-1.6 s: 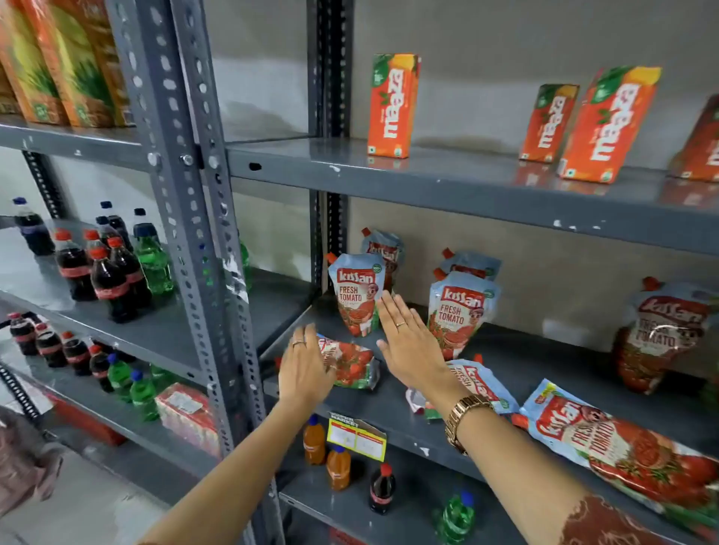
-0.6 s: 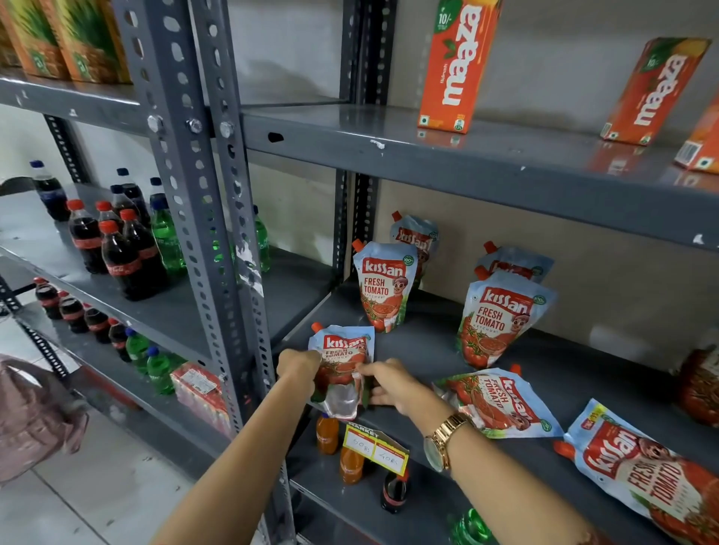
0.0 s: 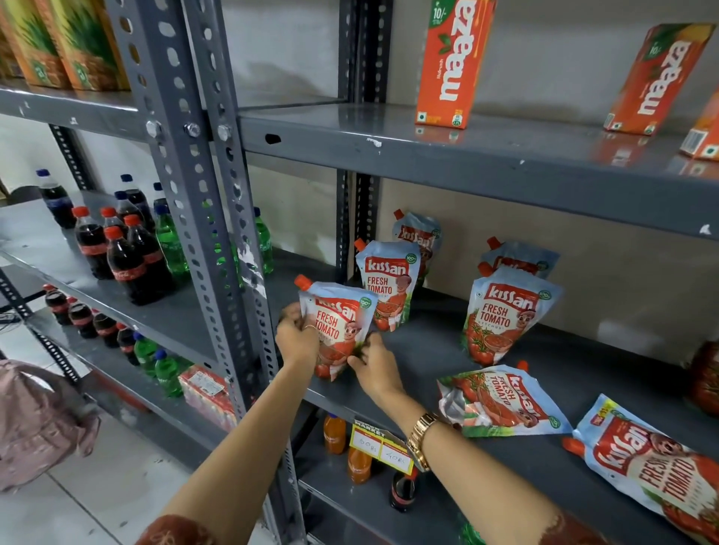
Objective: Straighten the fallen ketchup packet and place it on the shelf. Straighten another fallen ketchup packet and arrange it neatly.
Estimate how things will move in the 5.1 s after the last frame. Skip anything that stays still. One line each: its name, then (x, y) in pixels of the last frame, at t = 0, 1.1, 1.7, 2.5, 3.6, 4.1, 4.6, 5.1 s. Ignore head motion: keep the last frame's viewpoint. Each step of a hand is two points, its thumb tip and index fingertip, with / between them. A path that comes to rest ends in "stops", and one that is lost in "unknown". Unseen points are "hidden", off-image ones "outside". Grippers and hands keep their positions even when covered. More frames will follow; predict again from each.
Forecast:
small Kissan ketchup pouch: (502, 401) (495, 398) (499, 412) (436, 355) stops
large Kissan ketchup pouch: (649, 470) (649, 470) (649, 470) (649, 470) (643, 479) (660, 501) (694, 436) (713, 436)
left hand: (307, 321)/(306, 311) (474, 381)/(462, 383) (482, 425)/(478, 414) (431, 396)/(422, 398) (663, 500)/(654, 483) (669, 516)/(635, 486) (651, 418)/(635, 396) (643, 439)/(652, 456)
right hand: (348, 360)/(358, 343) (505, 411)/(551, 420) (511, 417)/(510, 413) (509, 378)/(513, 360) outside outside outside outside

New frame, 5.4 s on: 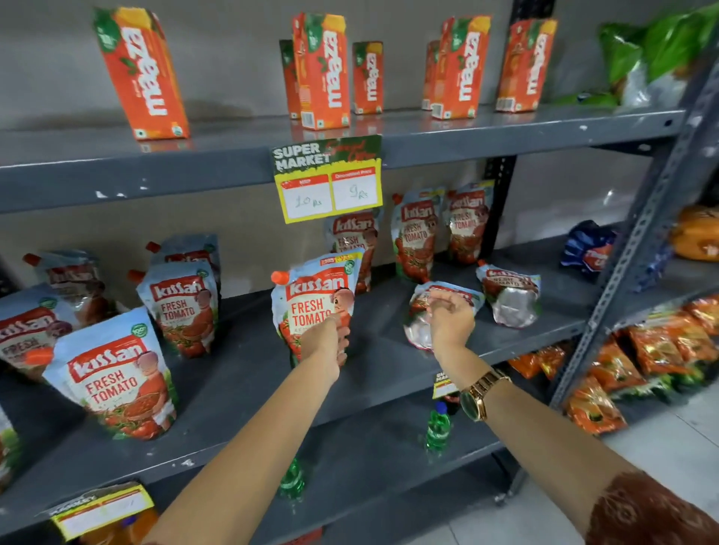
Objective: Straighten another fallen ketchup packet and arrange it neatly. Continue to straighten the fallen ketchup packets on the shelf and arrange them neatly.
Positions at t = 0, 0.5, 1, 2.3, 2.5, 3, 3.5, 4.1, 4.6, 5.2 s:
large Kissan ketchup pouch: (436, 310) (436, 310) (440, 318) (431, 296) (428, 290) stops
large Kissan ketchup pouch: (510, 294) (510, 294) (510, 294) (510, 294) (510, 294) (510, 294) (510, 294) (512, 298) (515, 304) (533, 259)
left hand: (336, 317)/(345, 323) (404, 307)/(397, 311) (420, 319)/(413, 329) (419, 315)/(405, 288) (418, 309)/(403, 298) (448, 301)/(458, 299) (492, 291)/(481, 288) (501, 286)/(490, 295) (514, 301)/(502, 305) (517, 276)/(518, 259)
right hand: (437, 308)/(429, 299) (464, 328)/(465, 327) (457, 320)/(456, 322) (447, 304)/(439, 282) (450, 299)/(442, 283) (517, 278)/(514, 276) (558, 285)/(556, 286) (525, 292)/(523, 294) (521, 297)/(518, 297) (557, 267)/(550, 256)

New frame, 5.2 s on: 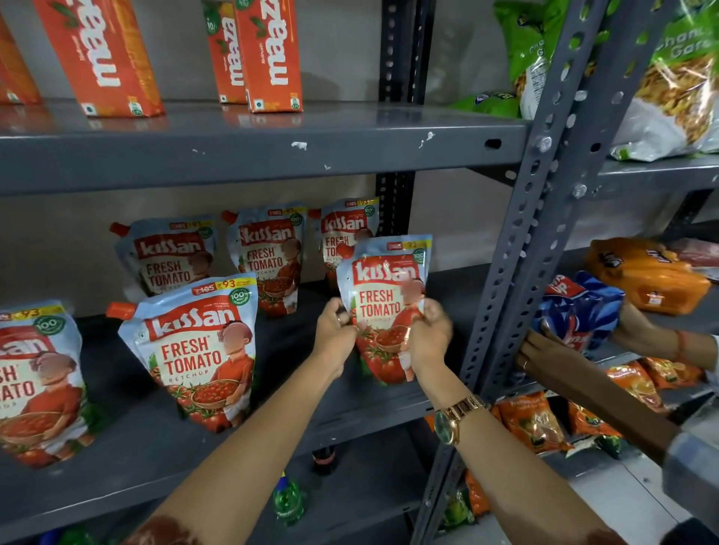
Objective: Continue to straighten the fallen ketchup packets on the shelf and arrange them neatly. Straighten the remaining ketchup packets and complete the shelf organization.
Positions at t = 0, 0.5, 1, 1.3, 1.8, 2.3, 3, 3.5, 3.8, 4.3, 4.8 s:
large Kissan ketchup pouch: (31, 382) (31, 382) (31, 382) (31, 382) (31, 382) (31, 382) (31, 382) (31, 382) (31, 382) (31, 382) (47, 376)
large Kissan ketchup pouch: (197, 353) (197, 353) (197, 353) (197, 353) (197, 353) (197, 353) (252, 351) (265, 351) (282, 352) stops
large Kissan ketchup pouch: (383, 308) (403, 312) (397, 315) (385, 323) stops
left hand: (362, 328)/(360, 308) (374, 319)/(378, 322) (361, 334)/(367, 340) (348, 347)/(352, 352) (235, 377)/(264, 383) (156, 395)/(163, 387) (219, 382)/(226, 383) (227, 381)/(232, 384) (154, 405)/(170, 399) (1, 432)/outside outside/(36, 404)
right hand: (418, 319)/(406, 305) (433, 338)/(420, 336) (424, 337)/(404, 356) (413, 348)/(398, 360) (349, 378)/(340, 377) (263, 377)/(265, 366) (294, 377)/(288, 383) (296, 392)/(313, 379) (256, 411)/(260, 400) (154, 426)/(163, 395) (41, 433)/(84, 392)

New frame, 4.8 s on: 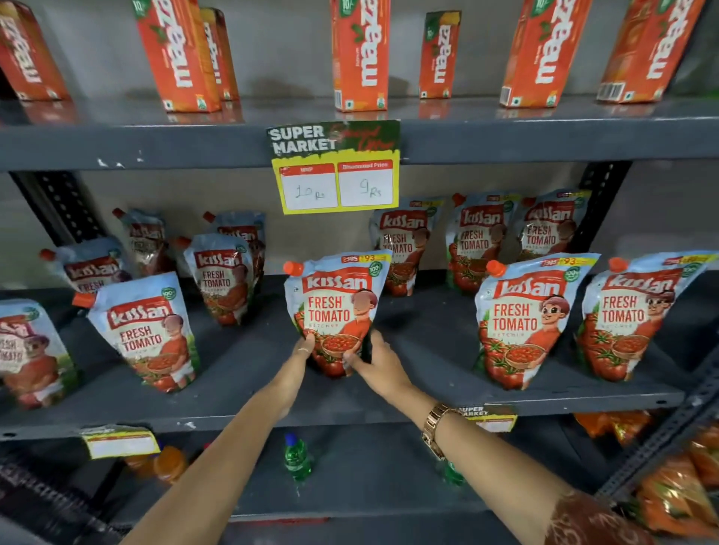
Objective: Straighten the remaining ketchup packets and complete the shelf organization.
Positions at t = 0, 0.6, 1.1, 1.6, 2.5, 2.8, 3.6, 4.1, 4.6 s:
small Kissan ketchup pouch: (28, 354) (28, 354) (28, 354) (28, 354) (28, 354) (28, 354) (28, 354) (28, 354) (42, 348)
small Kissan ketchup pouch: (146, 333) (146, 333) (146, 333) (146, 333) (166, 330) (169, 334) (187, 338) stops
large Kissan ketchup pouch: (335, 311) (390, 321) (408, 327) (420, 330) stops
left hand: (311, 334)/(315, 332) (366, 346)/(364, 336) (377, 346)/(375, 344) (260, 371)/(258, 371) (135, 358)/(144, 351) (138, 357)/(150, 347) (159, 368)/(158, 359) (11, 387)/(26, 386) outside/(29, 366)
right hand: (343, 352)/(357, 328) (396, 365)/(408, 351) (422, 372)/(438, 352) (382, 385)/(385, 380) (189, 360)/(212, 346) (182, 359)/(190, 353) (204, 376)/(220, 353) (132, 384)/(132, 369) (50, 390)/(88, 357)

